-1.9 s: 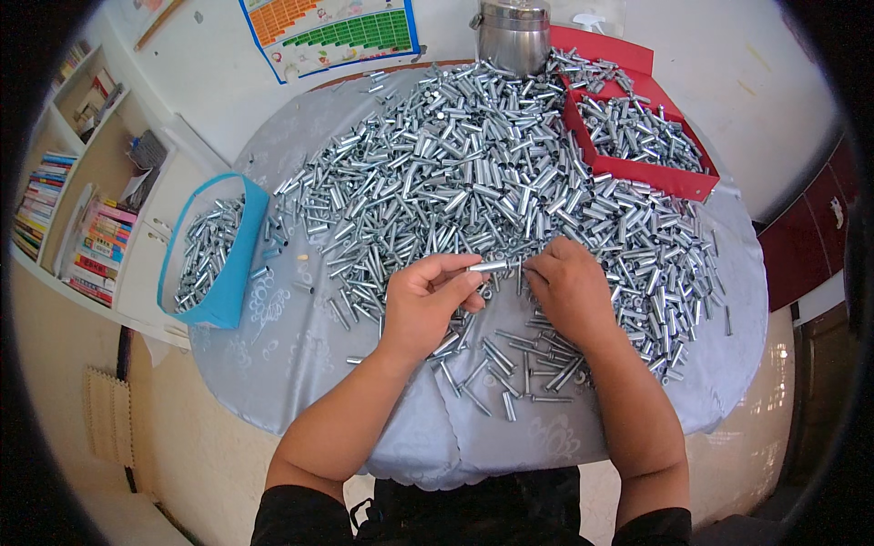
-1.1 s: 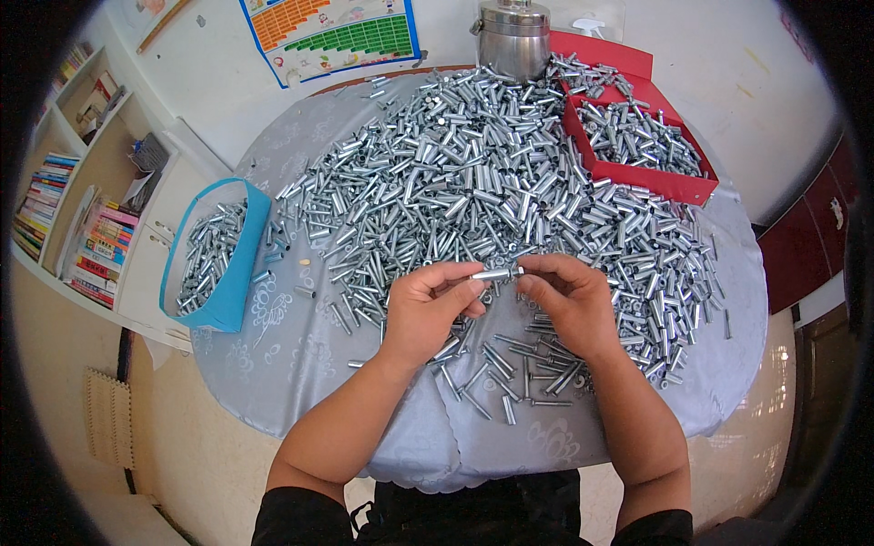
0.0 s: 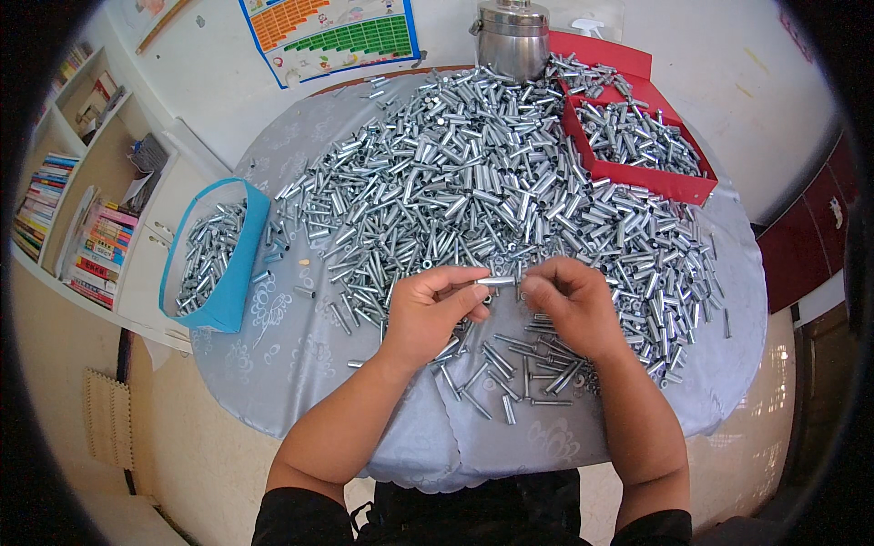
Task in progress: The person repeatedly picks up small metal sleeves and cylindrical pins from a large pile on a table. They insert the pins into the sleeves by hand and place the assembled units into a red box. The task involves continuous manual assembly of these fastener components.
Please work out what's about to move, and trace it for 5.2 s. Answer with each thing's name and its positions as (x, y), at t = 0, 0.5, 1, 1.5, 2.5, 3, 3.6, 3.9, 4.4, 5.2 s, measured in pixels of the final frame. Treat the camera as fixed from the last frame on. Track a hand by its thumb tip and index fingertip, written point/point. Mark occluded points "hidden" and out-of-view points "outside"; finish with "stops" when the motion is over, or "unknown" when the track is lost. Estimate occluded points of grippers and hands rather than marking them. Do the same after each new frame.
right hand: (531, 277)/(530, 286) (534, 270)/(527, 281) (530, 276)/(524, 279) (527, 288)/(523, 281) (523, 292)/(519, 282) (522, 291)/(518, 284) (526, 288)/(520, 277) (531, 280)/(524, 273) (648, 214)/(624, 194) (614, 230)/(595, 236)

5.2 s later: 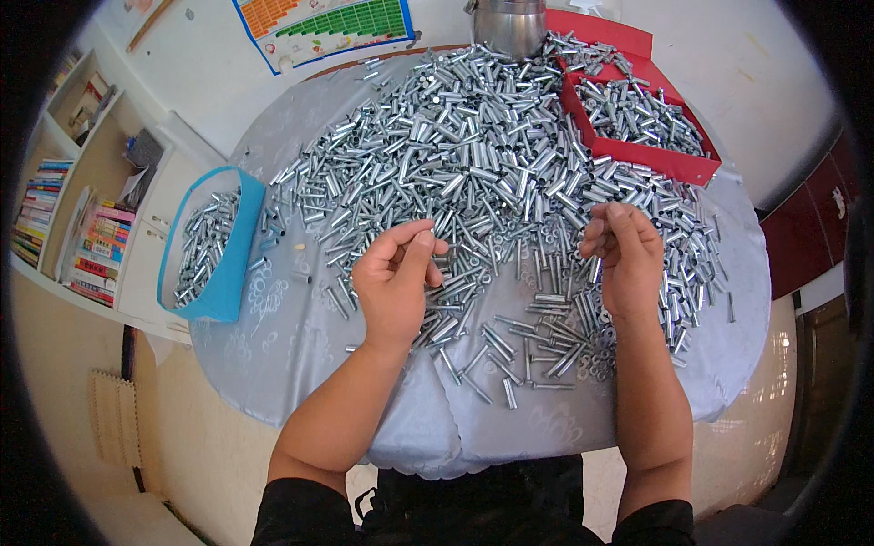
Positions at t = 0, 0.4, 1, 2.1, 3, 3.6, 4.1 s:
metal bolt pin: hidden hidden hidden (478, 270) (480, 254) stops
metal sleeve: hidden hidden hidden hidden (582, 211) (528, 243) (510, 250)
left hand: (426, 236)/(431, 224) (466, 272)/(467, 261) (476, 287)/(472, 275) (454, 254)/(459, 245) (451, 253)/(458, 242) (456, 255)/(460, 243) (460, 258)/(463, 243)
right hand: (616, 208)/(596, 214) (620, 207)/(601, 211) (631, 204)/(613, 210) (551, 244)/(554, 230) (594, 218)/(572, 193) (541, 243)/(542, 234) (532, 255)/(526, 241)

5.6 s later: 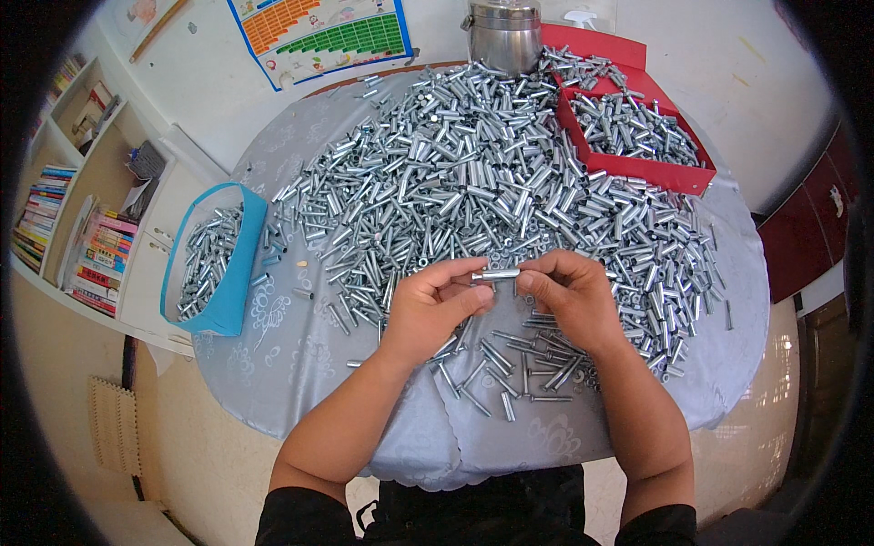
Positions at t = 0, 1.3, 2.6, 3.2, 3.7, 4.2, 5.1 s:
metal sleeve: (501, 274) (488, 273) (492, 272) (491, 273) (492, 274) (489, 270) (482, 264)
right hand: (521, 283)/(519, 278) (538, 300)/(536, 289) (540, 289)/(537, 280) (529, 297)/(538, 289) (532, 285)/(534, 279) (524, 282)/(525, 270) (551, 257)/(554, 249)

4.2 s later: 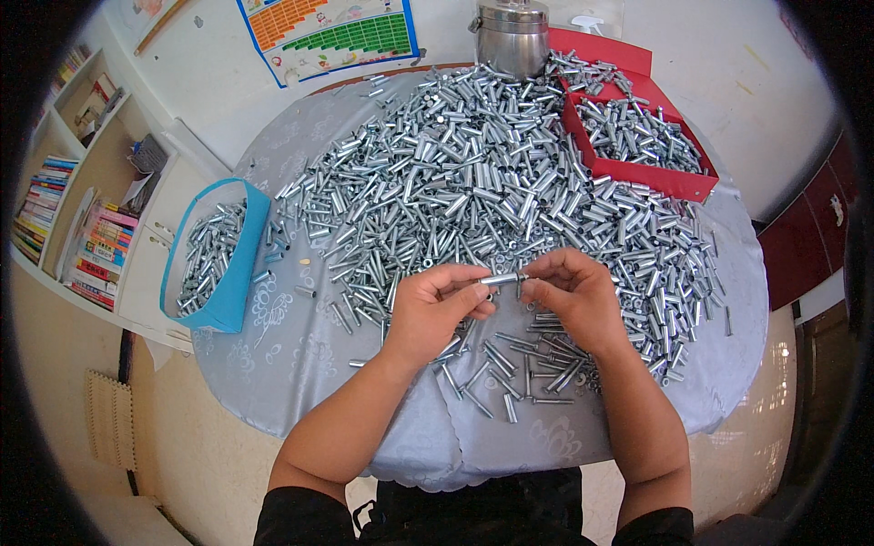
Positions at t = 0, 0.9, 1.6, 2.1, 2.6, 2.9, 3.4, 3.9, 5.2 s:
metal bolt pin: (484, 274) (478, 267) (482, 271) (482, 272) (487, 277) (491, 281) stops
metal sleeve: (493, 272) (486, 266) (490, 269) (490, 270) (497, 276) (500, 279) (506, 288) (503, 283) (500, 282)
small metal nut: hidden hidden hidden (527, 264) (521, 273) (522, 278) stops
right hand: (528, 284)/(528, 272) (555, 260)/(557, 253) (539, 269)/(543, 257) (532, 273)/(532, 265) (525, 285)/(524, 263) (526, 285)/(524, 276) (528, 280)/(531, 298) (532, 294)/(530, 288) (530, 285)/(529, 282)

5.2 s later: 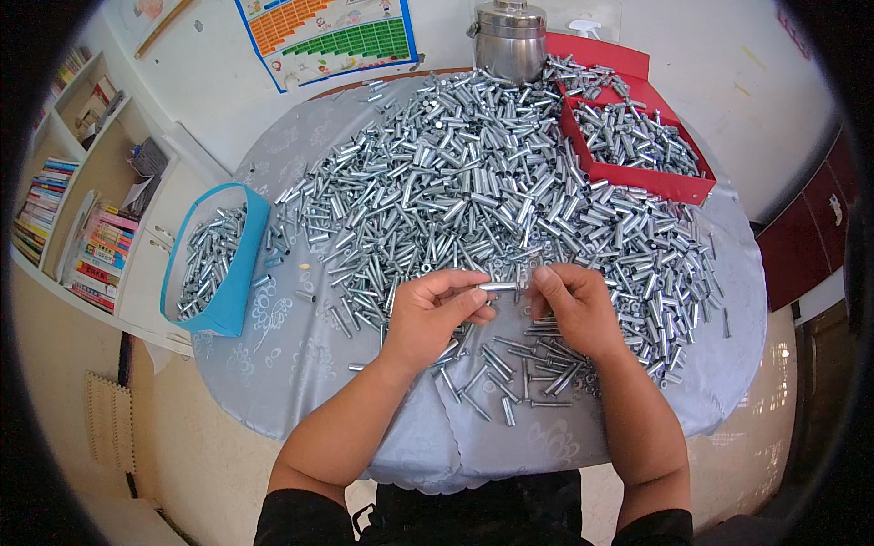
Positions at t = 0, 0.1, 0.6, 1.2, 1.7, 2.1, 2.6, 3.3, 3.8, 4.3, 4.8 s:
metal sleeve: hidden hidden hidden hidden hidden hidden hidden hidden (548, 274) (516, 293) (502, 281)
left hand: (478, 294)/(486, 278) (477, 292)/(485, 277) (478, 292)/(486, 276) (482, 296)/(488, 278) (447, 270)/(451, 252) (427, 259)/(431, 249) (461, 309)/(466, 295) (460, 286)/(465, 272) (460, 276)/(462, 262) (464, 279)/(465, 265) (476, 291)/(479, 269)
right hand: (527, 289)/(527, 286) (524, 292)/(523, 282) (524, 292)/(519, 283) (522, 289)/(517, 287) (642, 213)/(606, 199) (612, 229)/(588, 233) (626, 229)/(610, 229) (588, 287)/(603, 282) (550, 288)/(548, 267) (520, 305)/(517, 286) (526, 295)/(524, 279)

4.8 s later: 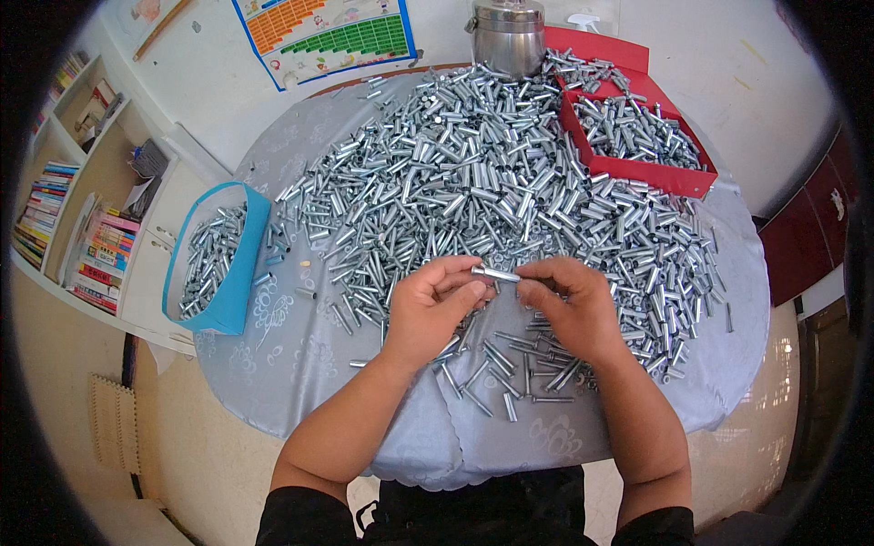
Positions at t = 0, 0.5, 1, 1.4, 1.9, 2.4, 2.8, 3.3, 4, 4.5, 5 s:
metal sleeve: (503, 276) (497, 281) (479, 264) (481, 266) (481, 264) (485, 269) (497, 275) (501, 282) (488, 270) (496, 276) (500, 282)
right hand: (527, 290)/(524, 273) (527, 291)/(526, 284) (557, 274)/(546, 263) (550, 283)/(536, 276) (538, 299)/(532, 290) (527, 312)/(526, 302) (527, 283)/(530, 274) (522, 295)/(520, 274) (521, 323)/(518, 314) (529, 284)/(531, 275) (525, 290)/(525, 276)

